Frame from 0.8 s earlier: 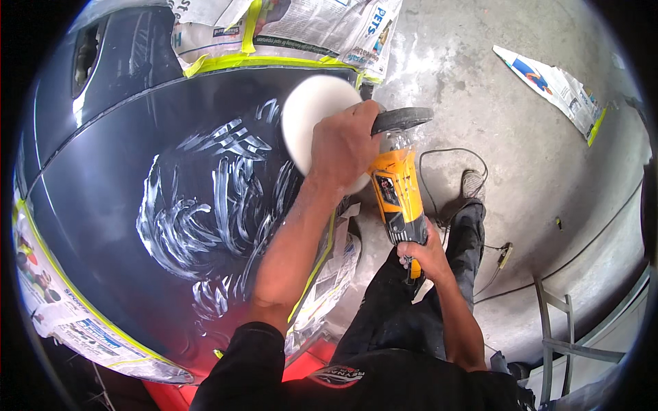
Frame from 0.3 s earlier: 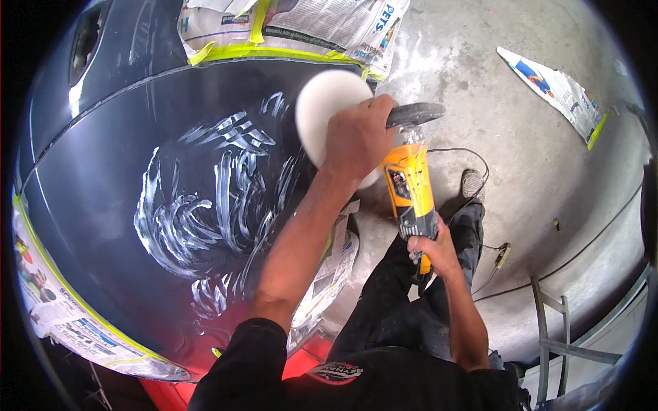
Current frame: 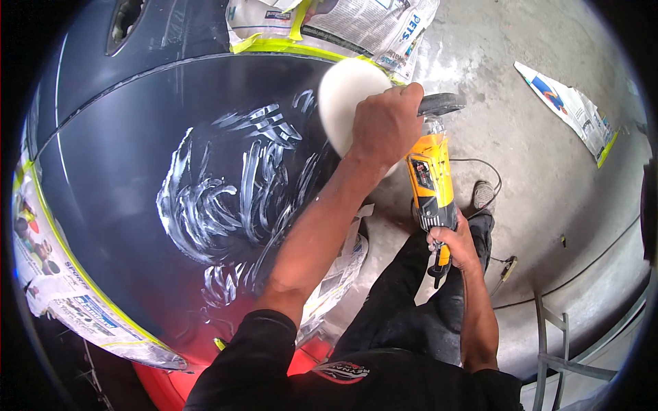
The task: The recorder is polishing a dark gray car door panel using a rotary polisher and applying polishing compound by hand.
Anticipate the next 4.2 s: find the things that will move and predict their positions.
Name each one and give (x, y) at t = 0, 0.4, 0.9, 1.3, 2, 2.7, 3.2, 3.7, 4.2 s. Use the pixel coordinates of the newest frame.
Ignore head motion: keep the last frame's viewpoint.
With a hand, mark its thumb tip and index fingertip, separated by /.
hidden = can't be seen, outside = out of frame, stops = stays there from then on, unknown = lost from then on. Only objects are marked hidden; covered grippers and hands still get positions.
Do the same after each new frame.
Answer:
yellow rotary polisher with white pad: (428, 162) (420, 178) (428, 173) (425, 185) (433, 167) (440, 159) (411, 226) (436, 162) (436, 168)
left hand: (416, 115)/(411, 105) (416, 128)/(411, 112) (419, 132)/(419, 118) (437, 138)/(437, 134) (445, 115)/(444, 115) (453, 108)/(452, 108) (420, 179)/(418, 178) (449, 109)/(447, 106) (451, 115)/(449, 114)
right hand: (433, 233)/(435, 211) (421, 249)/(420, 217) (426, 245)/(428, 225) (423, 251)/(418, 238) (434, 223)/(427, 219) (443, 215)/(434, 212) (417, 274)/(410, 272) (438, 218)/(430, 215) (441, 222)/(429, 221)

